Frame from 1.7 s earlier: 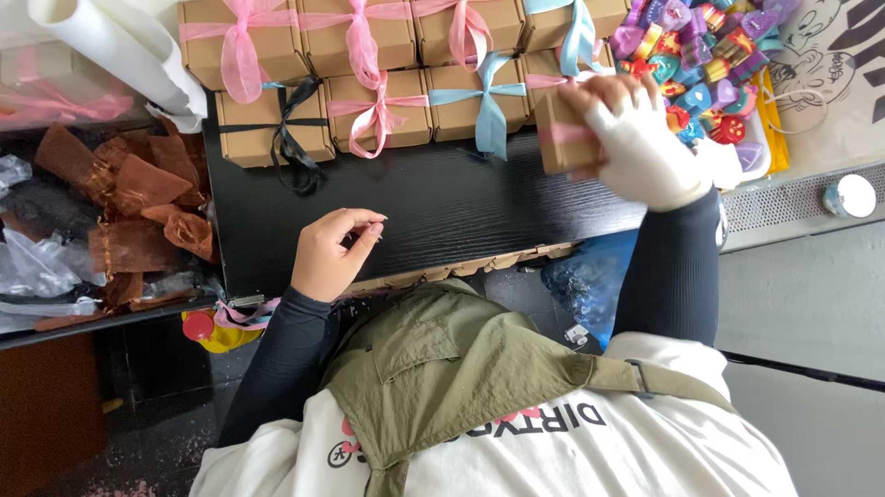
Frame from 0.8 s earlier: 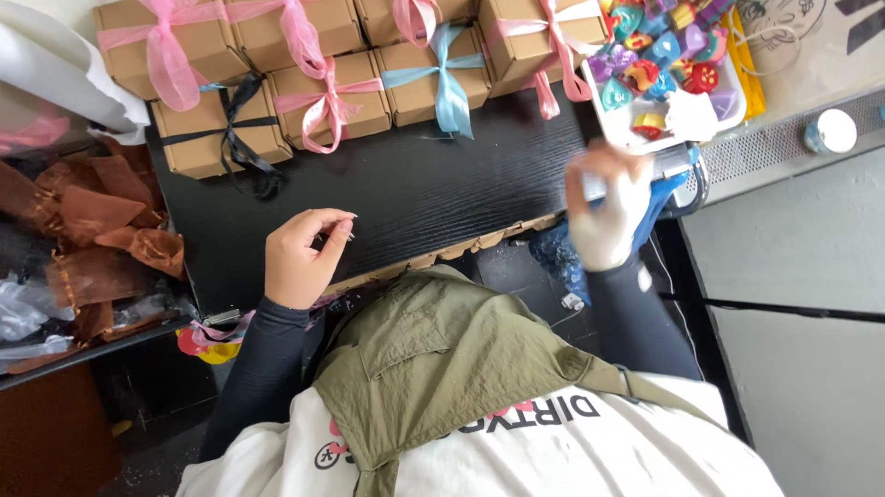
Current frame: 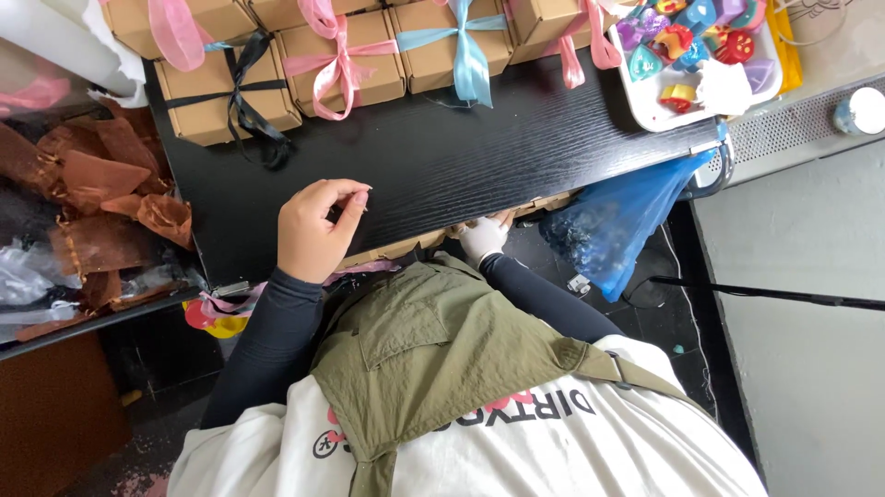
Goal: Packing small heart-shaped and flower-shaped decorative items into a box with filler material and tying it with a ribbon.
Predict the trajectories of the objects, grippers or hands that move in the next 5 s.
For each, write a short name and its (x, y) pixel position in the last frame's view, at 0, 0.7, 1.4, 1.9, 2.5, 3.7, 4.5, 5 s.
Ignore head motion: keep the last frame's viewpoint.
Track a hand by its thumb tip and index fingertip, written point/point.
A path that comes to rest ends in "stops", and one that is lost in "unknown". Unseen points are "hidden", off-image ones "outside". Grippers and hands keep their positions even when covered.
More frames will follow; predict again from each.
open cardboard box with hinged lid: hidden (503, 217) (551, 225) (498, 196) (400, 122) stops
blue plastic bag: (615, 228) (615, 228) (615, 228) (615, 228) (615, 211) (630, 204) (605, 214) (631, 204)
bunch of dark shredded paper filler: hidden hidden hidden hidden hidden (529, 226) (602, 217) (555, 218)
left hand: (362, 193)/(362, 190) (359, 191)/(358, 189) (449, 288)/(451, 275) (464, 238)/(480, 213) (364, 178)/(351, 181) (526, 252)/(522, 206) (518, 236)/(512, 221) (535, 244)/(534, 222)
right hand: (458, 224)/(467, 222) (498, 209)/(515, 197) (577, 217)/(547, 216) (670, 219)/(608, 253) (588, 202)/(587, 205) (540, 245)/(541, 224) (643, 205)/(622, 206) (557, 214)/(550, 197)

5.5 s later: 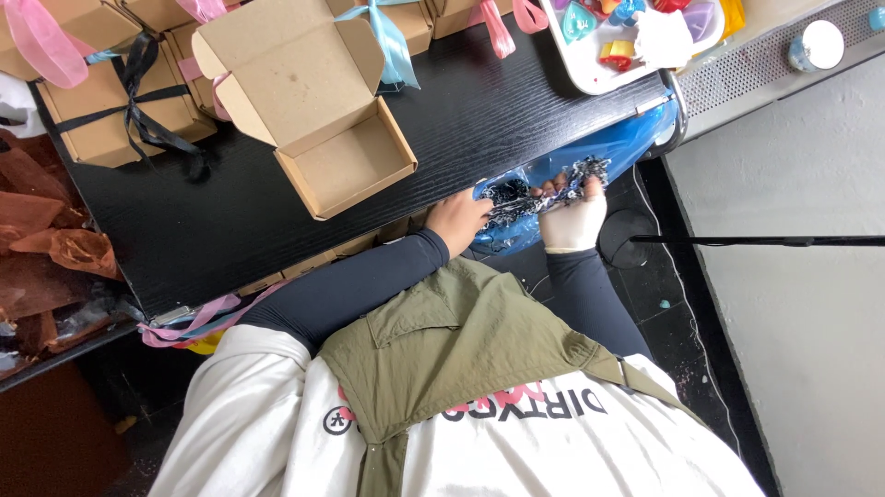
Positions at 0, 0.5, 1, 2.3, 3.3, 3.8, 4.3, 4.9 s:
blue plastic bag: (560, 179) (561, 181) (580, 167) (550, 186) (583, 174) (577, 176) (552, 185) (570, 168)
bunch of dark shredded paper filler: (553, 193) (623, 184) (522, 213) (589, 192) (534, 204) (535, 212) (577, 195) (544, 218)
left hand: (486, 218)/(482, 211) (476, 213)/(471, 210) (495, 226)/(495, 205) (492, 211)/(484, 212) (503, 234)/(508, 192) (491, 218)/(493, 213) (492, 217)/(487, 215) (484, 218)/(494, 191)
right hand: (596, 173)/(572, 176) (702, 172)/(661, 177) (569, 173)/(533, 196) (597, 156)/(601, 162) (570, 160)/(560, 170) (517, 204)/(533, 196) (566, 182)/(566, 181) (595, 155)/(582, 202)

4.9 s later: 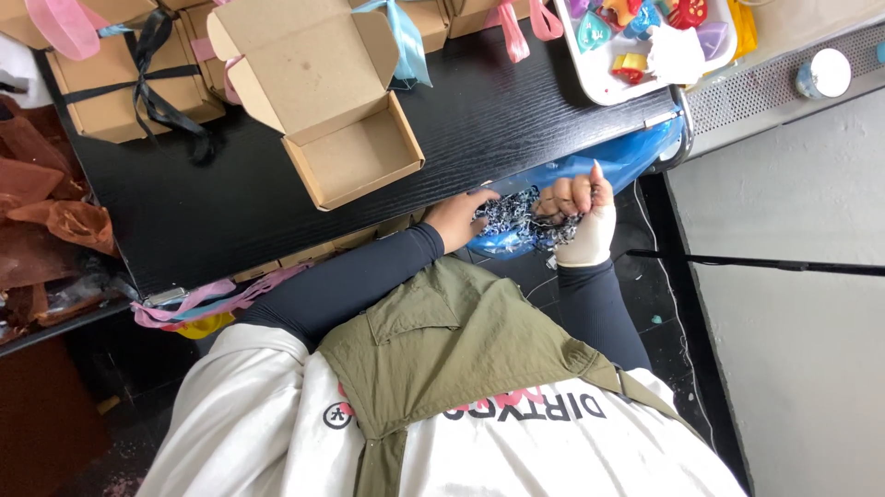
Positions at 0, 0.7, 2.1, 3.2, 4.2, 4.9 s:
blue plastic bag: (574, 177) (580, 201) stops
bunch of dark shredded paper filler: (546, 224) (462, 209) (372, 163) (364, 166) stops
left hand: (486, 221)/(497, 195) (435, 168)/(486, 172) (360, 153)/(362, 111) (327, 237)/(313, 183) (357, 216)/(323, 178) (358, 215)/(325, 191)
right hand: (601, 165)/(585, 210) (457, 201)/(430, 161) (401, 251)/(411, 157) (386, 233)/(374, 173) (368, 248)/(346, 173) (383, 256)/(368, 189)

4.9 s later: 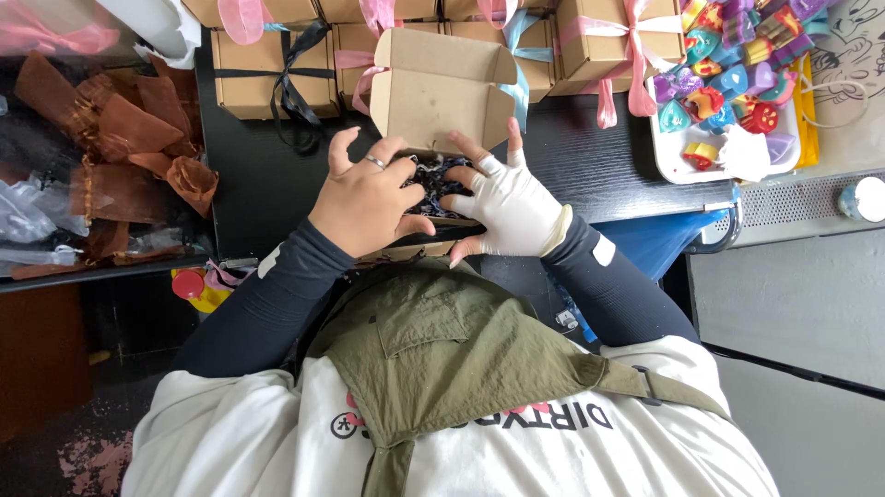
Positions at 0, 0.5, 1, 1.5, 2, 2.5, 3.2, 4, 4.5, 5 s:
open cardboard box with hinged lid: (440, 135) (443, 137) (440, 142) (443, 144) (456, 144) stops
bunch of dark shredded paper filler: (436, 185) (436, 188) (458, 192) stops
white tissue: (744, 153) (744, 153) (744, 153) (744, 153) (744, 153) (752, 156) (700, 185) (571, 255) (500, 222) (508, 241)
blue glitter heart: (722, 117) (722, 117) (722, 117) (722, 117) (722, 117) (722, 117) (733, 121) (492, 268) (476, 234) (466, 244)
left hand: (439, 225)/(409, 197) (418, 227)/(393, 202) (412, 231)/(400, 220) (419, 232)/(411, 220) (432, 231)/(428, 218) (437, 232)/(424, 227) (437, 237)/(417, 206) (468, 258)/(509, 241) (454, 242)/(460, 190) (465, 272)/(465, 210)
right hand: (450, 267)/(447, 203) (463, 247)/(483, 210) (476, 232)/(492, 210) (469, 237)/(490, 214) (590, 169)/(596, 173) (735, 153)/(762, 154) (711, 134)/(749, 140) (502, 297)/(503, 229) (485, 245)/(506, 227) (482, 247)/(514, 246)

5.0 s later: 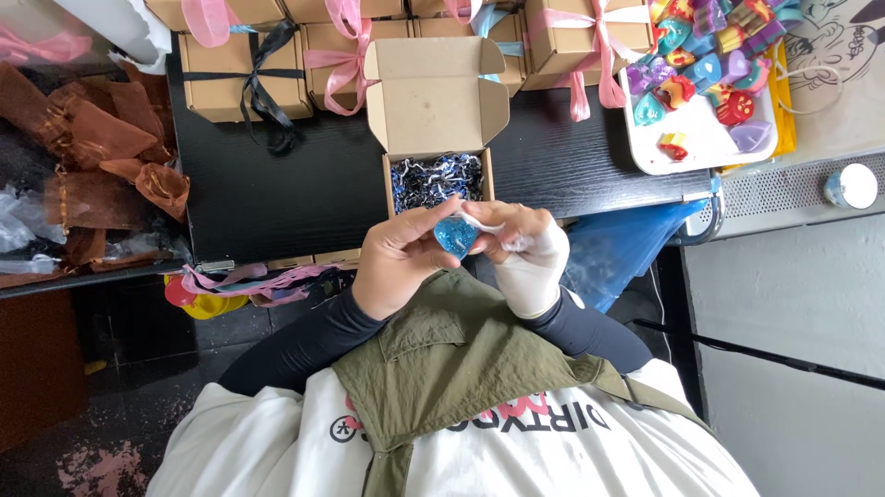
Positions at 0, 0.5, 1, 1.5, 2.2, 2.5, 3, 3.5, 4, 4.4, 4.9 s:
white tissue: (495, 231) (498, 257) (494, 248) (505, 241) (602, 190) (640, 170) (702, 138) (599, 189) (473, 251) (472, 243) (484, 271)
blue glitter heart: (455, 236) (411, 210) (479, 259) (458, 242) (369, 198) (367, 192) (354, 199) stops
teal heart: (649, 109) (649, 109) (649, 109) (649, 109) (655, 116) (658, 105) (673, 112) (472, 304) (468, 268) (462, 262) (461, 255)
left hand: (457, 265)/(454, 203) (427, 238)/(408, 186) (483, 285)/(487, 236) (464, 272)/(456, 222) (376, 221)/(359, 192) (375, 218)/(358, 186) (376, 206)/(345, 159) (450, 306)/(480, 278) (451, 275)/(453, 230) (463, 282)/(452, 200) (471, 274)/(464, 234)
right hand: (473, 239)/(504, 237) (469, 258)/(466, 245) (494, 272)/(475, 218) (484, 266)/(489, 228) (656, 133)/(651, 104) (661, 125)/(660, 113) (659, 138)/(713, 92) (490, 326)/(477, 285) (469, 290)/(460, 235) (471, 272)/(484, 261) (508, 288)/(493, 264)

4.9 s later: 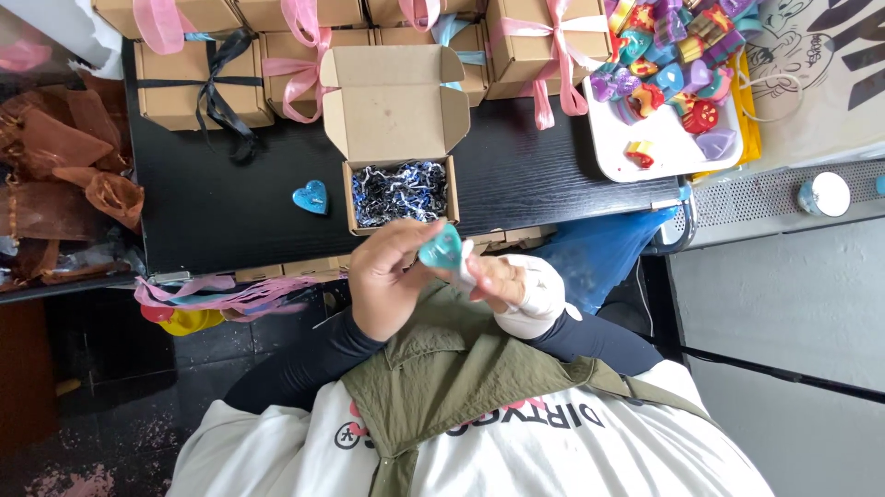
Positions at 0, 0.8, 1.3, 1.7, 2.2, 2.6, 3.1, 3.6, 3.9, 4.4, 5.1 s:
white tissue: (466, 266) (456, 294) hidden hidden hidden hidden hidden (498, 196) (498, 188) (423, 218) (443, 230)
teal heart: (441, 248) (456, 272) (354, 202) (304, 196) (303, 194) (299, 192) (292, 196) stops
red and yellow flower ornament: hidden hidden hidden hidden (651, 27) (650, 25) (686, 19) (442, 218) (413, 234) (406, 244) (415, 244)
left hand: (452, 268)/(443, 227) (459, 320)/(472, 255) (379, 231)/(359, 198) (320, 211)/(299, 193) (321, 210)/(297, 191) (319, 208)/(295, 189) (315, 211)/(291, 188) (445, 272)/(417, 176) (433, 269)/(418, 192) (431, 277)/(407, 193) (445, 276)/(417, 213)
right hand: (492, 286)/(477, 263) (484, 294)/(433, 232) (613, 126)/(617, 130) (649, 47)/outside (646, 55)/(654, 34) (637, 50)/(662, 9) (688, 38)/(725, 7) (461, 224)/(468, 188) (474, 210)/(486, 147) (428, 254)/(436, 235) (472, 246)/(464, 224)

